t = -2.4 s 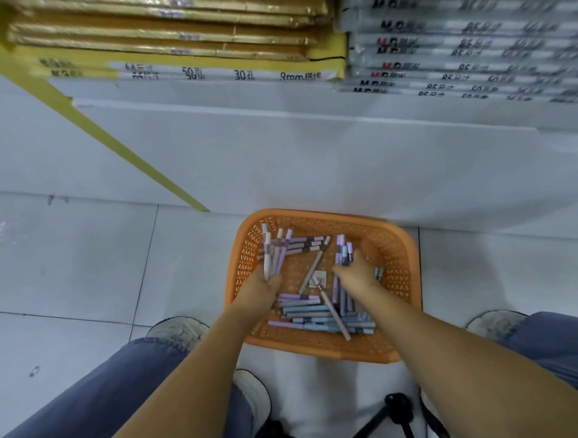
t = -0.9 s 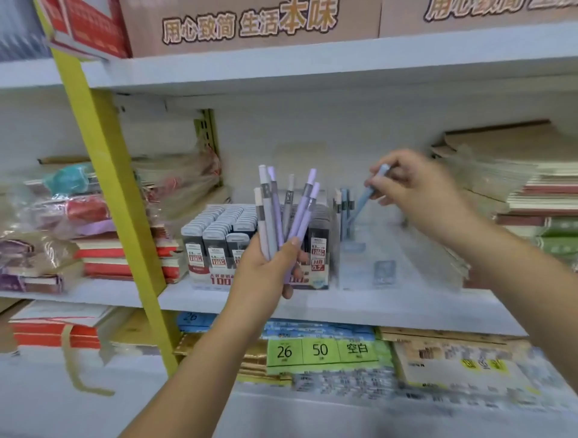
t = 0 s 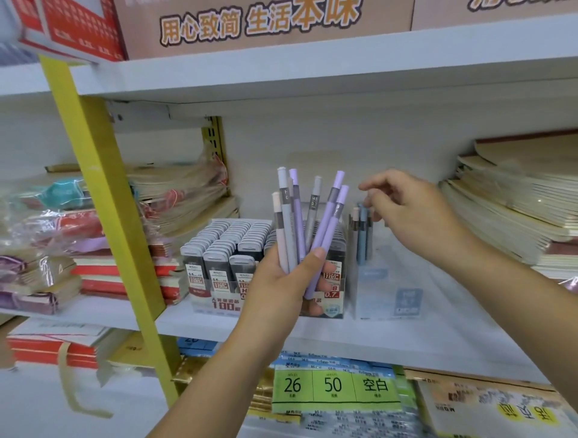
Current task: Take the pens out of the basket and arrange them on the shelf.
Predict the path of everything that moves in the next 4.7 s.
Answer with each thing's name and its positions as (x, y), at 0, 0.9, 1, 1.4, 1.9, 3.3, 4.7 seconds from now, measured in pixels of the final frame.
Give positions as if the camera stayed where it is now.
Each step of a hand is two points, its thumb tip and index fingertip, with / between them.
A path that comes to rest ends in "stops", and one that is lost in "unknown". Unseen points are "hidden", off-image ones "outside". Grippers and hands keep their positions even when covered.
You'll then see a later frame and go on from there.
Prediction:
first bunch of pastel pens: (303, 233) (300, 226) (301, 227) (299, 228) (317, 233) (307, 238) (304, 241)
purple pen: (328, 237) (378, 225) (378, 226) (377, 228) hidden hidden hidden
purple pen: (327, 215) (324, 215) (326, 215) (325, 217) (350, 226) (380, 234) (380, 234)
grey pen: (312, 215) (314, 218) (315, 218) (314, 220) (339, 227) (337, 233) (391, 225)
purple pen: (298, 215) (301, 214) (301, 214) (300, 217) (323, 222) (314, 227) (318, 230)
pale pink pen: hidden (294, 220) (295, 220) (295, 222) (316, 228) (310, 233) (308, 236)
pale blue-grey pen: (288, 219) (288, 219) (289, 219) (289, 221) (309, 225) (300, 230) (300, 234)
pale pink pen: (280, 233) (281, 232) (282, 233) (281, 235) (301, 238) (292, 243) (291, 246)
left hand: (318, 247)/(318, 243) (313, 250)/(318, 255) (314, 250)/(318, 255) (316, 252)/(322, 260) (337, 259)/(338, 253) (328, 260)/(333, 258) (321, 260)/(324, 276)
right hand: (370, 193)/(357, 187) (372, 206)/(384, 202) (372, 205)/(384, 201) (381, 208)/(382, 200) (362, 199)/(359, 181) (375, 204)/(365, 195) (389, 208)/(392, 197)

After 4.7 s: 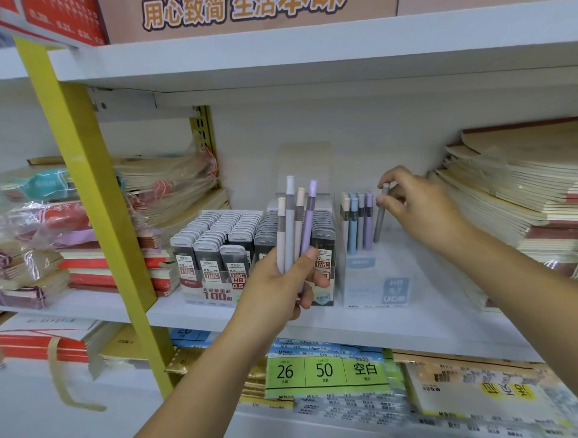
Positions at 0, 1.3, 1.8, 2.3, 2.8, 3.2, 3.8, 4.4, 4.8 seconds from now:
first bunch of pastel pens: (294, 230) (305, 231) (300, 233) (307, 231) (302, 233) (292, 233) (294, 235) (305, 236) (304, 235)
purple pen: (308, 219) (394, 185) (376, 222) (371, 226) (372, 230) (372, 230) hidden hidden hidden
pale pink pen: (298, 226) (315, 226) (313, 226) (328, 224) (377, 196) (355, 225) (348, 231) stops
purple pen: hidden hidden hidden (315, 221) (314, 222) (303, 221) (307, 224) (392, 191) (381, 224)
pale blue-grey pen: (290, 223) (303, 223) (300, 224) (304, 223) (304, 225) (294, 223) (296, 225) (312, 223) (310, 223)
pale pink pen: (281, 236) (295, 236) (291, 236) (293, 234) (293, 236) (284, 237) (283, 238) (301, 234) (300, 235)
left hand: (311, 249)/(314, 265) (328, 251)/(329, 261) (316, 247)/(317, 266) (328, 254)/(330, 256) (324, 250)/(325, 259) (301, 244)/(316, 258) (304, 247)/(316, 256) (319, 244)/(335, 245) (316, 244)/(328, 242)
right hand: (378, 197)/(381, 187) (415, 150)/(419, 137) (371, 204)/(374, 194) (370, 199)/(369, 191) (399, 165)/(413, 147) (356, 207)/(360, 194) (340, 218)/(353, 206) (406, 154)/(412, 140) (378, 210)/(382, 199)

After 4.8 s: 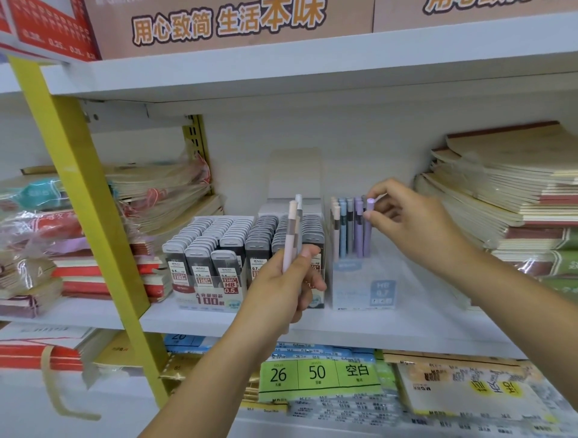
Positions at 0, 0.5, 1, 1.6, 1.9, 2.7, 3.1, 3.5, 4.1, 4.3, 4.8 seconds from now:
first bunch of pastel pens: (293, 239) (292, 240) (304, 247) (290, 250) (288, 251) (292, 247) hidden hidden hidden hidden hidden
pale blue-grey pen: (298, 228) (301, 228) (335, 218) (373, 211) (357, 220) (350, 231) hidden hidden hidden hidden hidden
pale pink pen: hidden hidden (311, 249) (294, 263) (291, 266) (298, 247) (367, 197) (344, 232) (338, 235) hidden hidden
pale pink pen: (289, 239) (285, 241) (303, 238) (288, 240) (286, 241) (287, 240) (293, 242) (288, 246) (290, 247) (306, 245) (351, 225)
left hand: (304, 248)/(317, 246) (303, 250)/(321, 248) (324, 250)/(339, 248) (303, 256)/(319, 251) (301, 255)/(318, 251) (308, 258)/(328, 253) (306, 257)/(323, 257) (297, 259)/(315, 263) (302, 260)/(318, 267) (317, 261)/(331, 271) (329, 282)/(330, 247)
right hand: (365, 214)/(367, 203) (359, 219)/(363, 210) (348, 191)/(348, 172) (374, 199)/(375, 186) (362, 199)/(366, 187) (344, 207)/(337, 194) (383, 168)/(390, 151) (339, 224)/(341, 210) (337, 217)/(341, 210) (315, 224)/(305, 210) (351, 209)/(354, 197)

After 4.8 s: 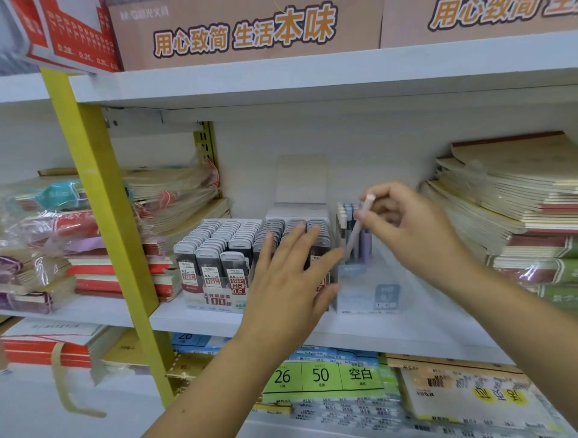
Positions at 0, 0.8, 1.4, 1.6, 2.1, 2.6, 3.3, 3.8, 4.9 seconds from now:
pale pink pen: (357, 229) (341, 241) hidden hidden hidden hidden hidden hidden hidden
second bunch of pastel pens: hidden hidden outside outside outside outside outside outside (300, 220)
white-capped pale pen: hidden hidden hidden hidden hidden outside outside outside (386, 206)
purple pen: hidden hidden hidden hidden hidden hidden hidden outside (311, 219)
mauve-grey pen: hidden hidden hidden hidden hidden hidden outside outside (305, 202)
left hand: (334, 285)/(335, 250) (307, 317)/(316, 297) outside outside outside outside outside outside (302, 238)/(315, 254)
right hand: (357, 214)/(360, 203) (372, 234)/(373, 231) outside outside outside outside outside outside (379, 202)/(389, 173)

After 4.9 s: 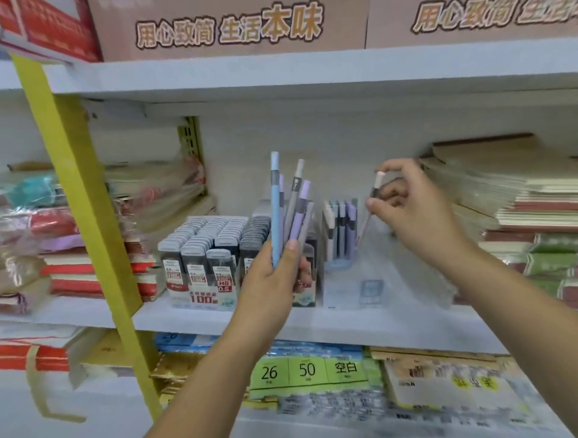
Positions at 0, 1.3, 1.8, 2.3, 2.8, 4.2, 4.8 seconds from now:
second bunch of pastel pens: (288, 217) (293, 238) (289, 236) (291, 238) (297, 235) (299, 219) (301, 233)
purple pen: (299, 215) (304, 239) (378, 204) (358, 233) stops
grey pen: (305, 228) (311, 256) (309, 258) (311, 260) (317, 255) (341, 265) (369, 213)
mauve-grey pen: (293, 199) (303, 225) (294, 223) (296, 225) (302, 220) (308, 205) (310, 222)
pale blue-grey pen: hidden hidden (297, 247) (299, 248) (305, 242) (309, 230) (310, 244)
left hand: (290, 234)/(302, 250) (300, 257)/(311, 268) (294, 258)/(306, 266) (295, 258)/(308, 263) (302, 254)/(315, 260) (302, 242)/(313, 247) (303, 255)/(315, 261)
right hand: (365, 199)/(374, 171) (326, 210)/(317, 204) (394, 167)/(396, 169) (347, 219)/(365, 209) (355, 216)/(350, 216) (335, 271)/(326, 263) (367, 210)/(365, 173)

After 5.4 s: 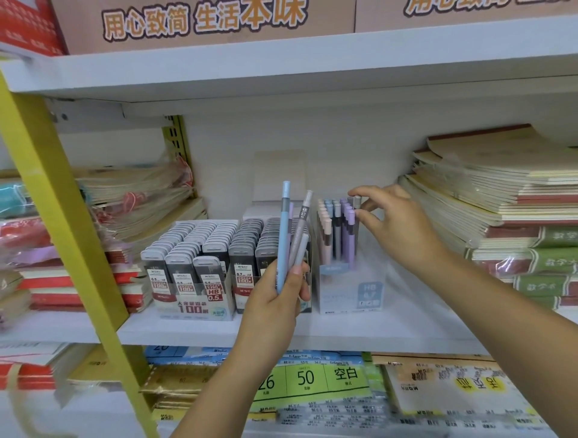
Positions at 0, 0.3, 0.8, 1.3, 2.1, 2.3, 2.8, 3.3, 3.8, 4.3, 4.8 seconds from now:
second bunch of pastel pens: (292, 239) (290, 241) (305, 248) (277, 249) (281, 249) (292, 245) (292, 251) (253, 227) (277, 228) (276, 244) (283, 252)
mauve-grey pen: (300, 228) (298, 230) (340, 225) (341, 235) (337, 237) (337, 237) hidden hidden hidden hidden hidden
pale blue-grey pen: (301, 251) (302, 251) (295, 256) (288, 260) (293, 259) (305, 256) (367, 213) (318, 280) (354, 259) (342, 235) (340, 239)
left hand: (294, 263)/(308, 271) (297, 265)/(314, 265) (312, 275)/(332, 272) (282, 273)/(297, 274) (287, 271)/(302, 273) (300, 270)/(320, 269) (303, 279)/(322, 277) (271, 253)/(282, 265) (289, 256)/(307, 255) (285, 268)/(304, 275) (292, 277)/(310, 284)
right hand: (357, 212)/(348, 193) (360, 211)/(350, 198) (351, 188)/(354, 171) (334, 229)/(337, 219) (345, 230)/(345, 187) (350, 218)/(340, 201) (400, 177)/(402, 171) (336, 277)/(325, 265) (343, 236)/(335, 189) (345, 228)/(344, 206) (344, 229)/(337, 215)

